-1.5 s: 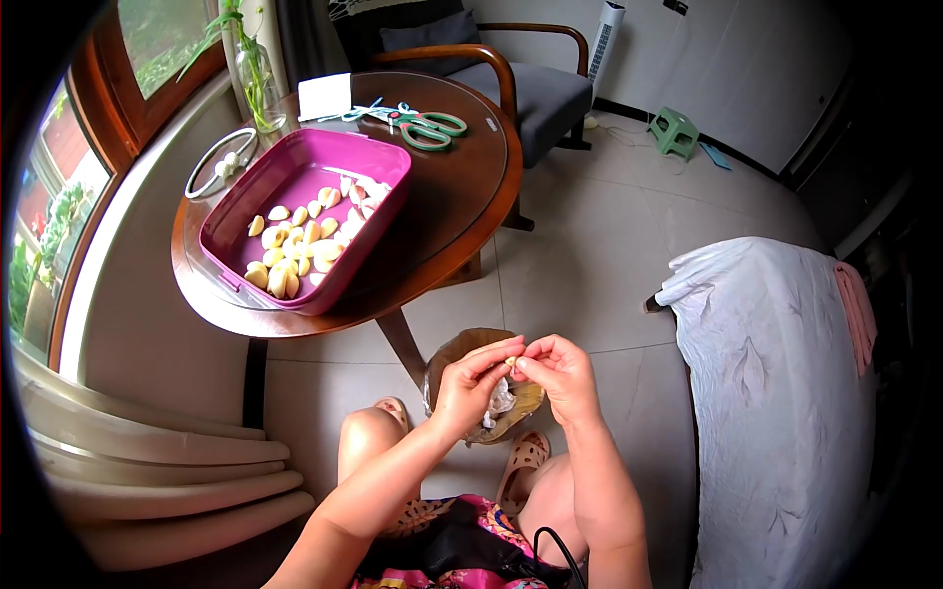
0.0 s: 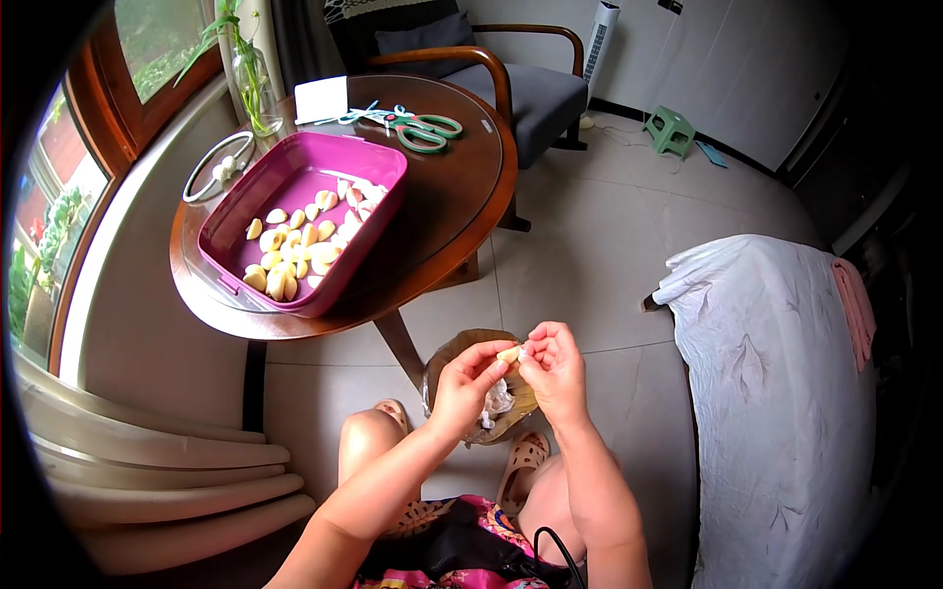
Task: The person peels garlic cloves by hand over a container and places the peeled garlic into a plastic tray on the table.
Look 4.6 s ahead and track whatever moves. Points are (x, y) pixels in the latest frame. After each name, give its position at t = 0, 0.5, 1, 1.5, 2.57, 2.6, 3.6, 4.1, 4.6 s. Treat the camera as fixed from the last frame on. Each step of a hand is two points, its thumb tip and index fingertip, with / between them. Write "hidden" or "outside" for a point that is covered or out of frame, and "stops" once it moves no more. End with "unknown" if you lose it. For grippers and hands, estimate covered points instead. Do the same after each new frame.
garlic clove: (508, 355) (503, 355) (507, 358) (508, 361) (504, 355) (504, 356) (492, 351) (495, 344) (479, 340)
left hand: (502, 361)/(509, 345) (500, 358)/(505, 345) (502, 362)/(506, 350) (499, 359)/(511, 350) (509, 366)/(513, 347) (509, 365)/(513, 347) (490, 355)/(497, 338) (486, 349)/(497, 338) (467, 336)/(489, 327)
right hand: (523, 357)/(531, 337) (519, 353)/(520, 352) (520, 362)/(520, 363) (524, 366)/(522, 366) (522, 358)/(522, 358) (522, 358)/(522, 358) (504, 356)/(505, 346) (506, 357)/(509, 355) (516, 351)/(520, 351)

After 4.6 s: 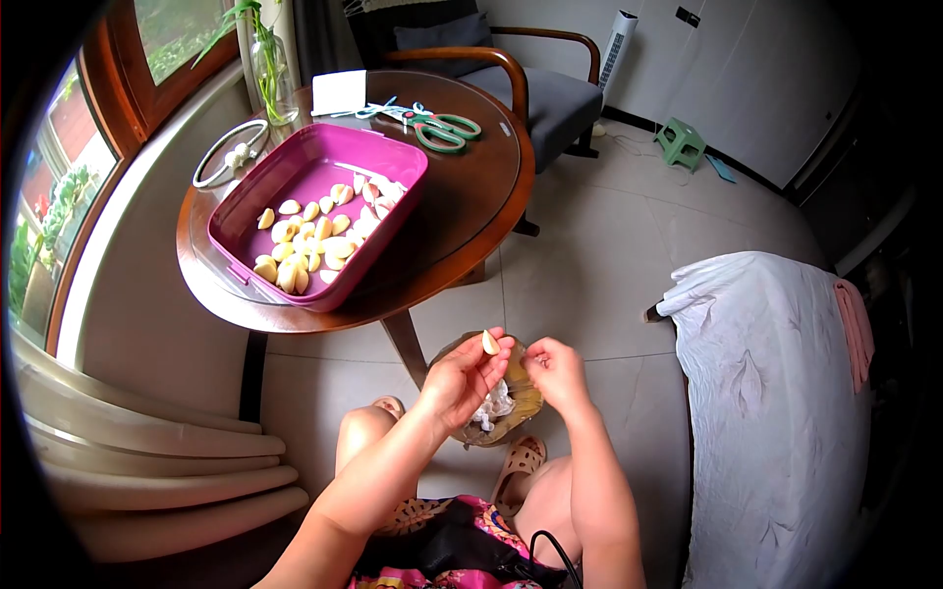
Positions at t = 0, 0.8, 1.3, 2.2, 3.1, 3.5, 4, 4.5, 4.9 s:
garlic clove: (489, 343) (514, 341) (305, 184) hidden hidden hidden hidden hidden hidden
garlic clove: hidden hidden hidden (474, 335) (510, 355) (506, 361) (507, 363) (511, 363) (518, 369)
left hand: (477, 339)/(499, 331) (489, 344)/(490, 357) (505, 389)/(502, 371) (462, 327)/(481, 330) (510, 366)/(509, 344) (508, 369)/(507, 353) (500, 367)/(498, 355) (505, 367)/(503, 359) (509, 373)/(504, 372)
right hand: (524, 356)/(527, 357) (509, 341)/(515, 336) (310, 198)/(317, 186) (466, 332)/(472, 319) (529, 358)/(526, 355) (517, 364)/(510, 366) (515, 365)/(507, 364) (518, 366)/(514, 369) (522, 376)/(521, 378)

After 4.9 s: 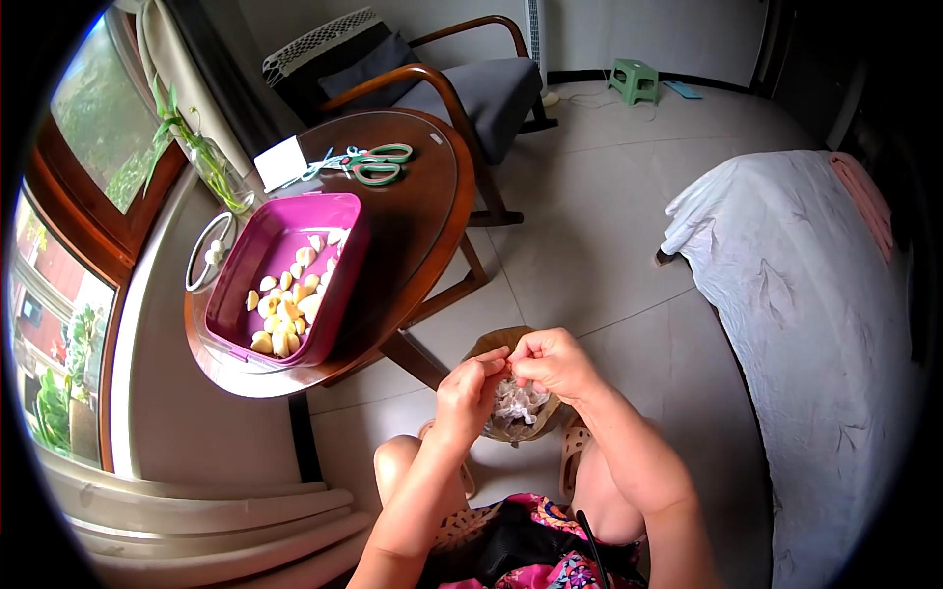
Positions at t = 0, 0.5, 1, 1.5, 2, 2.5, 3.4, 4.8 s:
garlic clove: (508, 361) (502, 356) (484, 347) (501, 352) (505, 354) (507, 356) (499, 352) (496, 355)
left hand: (502, 368)/(494, 368) (502, 362)/(498, 348) (478, 348)/(486, 327) (491, 365)/(498, 331) (495, 370)/(503, 338) (498, 370)/(503, 342) (503, 358)/(502, 340) (502, 360)/(497, 342)
right hand: (515, 366)/(514, 368) (509, 356)/(513, 361) (509, 354)/(509, 355) (506, 349)/(505, 349) (511, 347)/(510, 351) (512, 351)/(515, 354) (514, 340)/(518, 340) (510, 343)/(510, 347)

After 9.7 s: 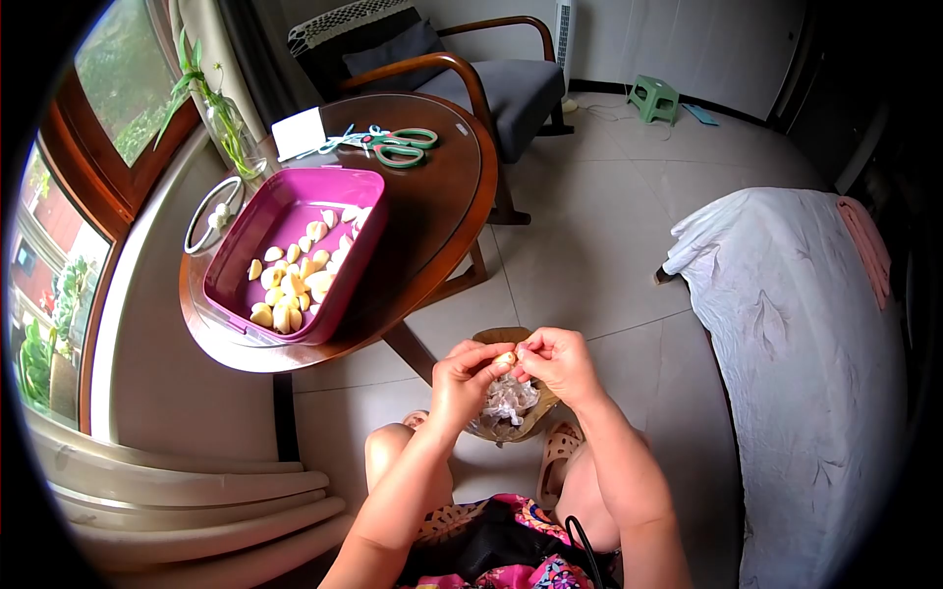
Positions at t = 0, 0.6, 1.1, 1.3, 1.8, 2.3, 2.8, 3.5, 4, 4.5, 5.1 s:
garlic clove: (507, 358) (500, 345) (482, 340) (482, 338) (485, 336) (499, 343) stops
left hand: (507, 365)/(508, 346) (491, 345)/(507, 336) (470, 337)/(488, 331) (467, 336)/(486, 330) (469, 336)/(484, 329) (491, 345)/(502, 339) (491, 345)/(504, 341) (487, 345)/(503, 345) (488, 342)/(504, 343) (499, 350)/(509, 335) (499, 351)/(501, 330)
right hand: (519, 350)/(521, 356) (518, 344)/(521, 346) (523, 337)/(524, 337) (522, 342)/(525, 345) (523, 346)/(522, 344) (502, 348)/(502, 345) (508, 347)/(503, 346) (514, 343)/(510, 348) (515, 342)/(516, 342) stops

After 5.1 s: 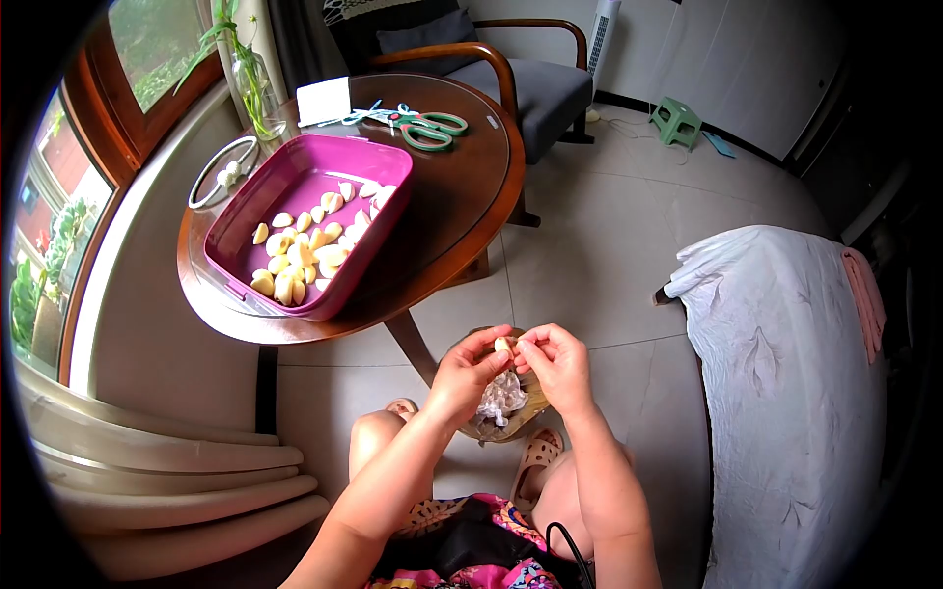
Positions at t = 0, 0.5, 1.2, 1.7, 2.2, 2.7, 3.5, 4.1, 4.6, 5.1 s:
garlic clove: (502, 345) (503, 345) (506, 345) (504, 344) (506, 345) (497, 340) (490, 333) (286, 243) hidden hidden
garlic clove: hidden hidden hidden hidden hidden hidden hidden hidden (330, 199) (410, 270)
left hand: (504, 352)/(508, 330) (507, 354)/(506, 328) (507, 354)/(509, 329) (507, 354)/(504, 331) (508, 354)/(506, 333) (495, 343)/(502, 326) (480, 341)/(483, 332) (509, 361)/(510, 345) (504, 353)/(509, 351) (470, 324)/(495, 335)
right hand: (523, 342)/(522, 341) (523, 344)/(522, 337) (529, 338)/(527, 338) (521, 339)/(520, 339) (522, 341)/(519, 343) (524, 332)/(521, 337) (502, 327)/(497, 316) (295, 240)/(295, 227) (326, 210)/(336, 199) (390, 275)/(398, 269)

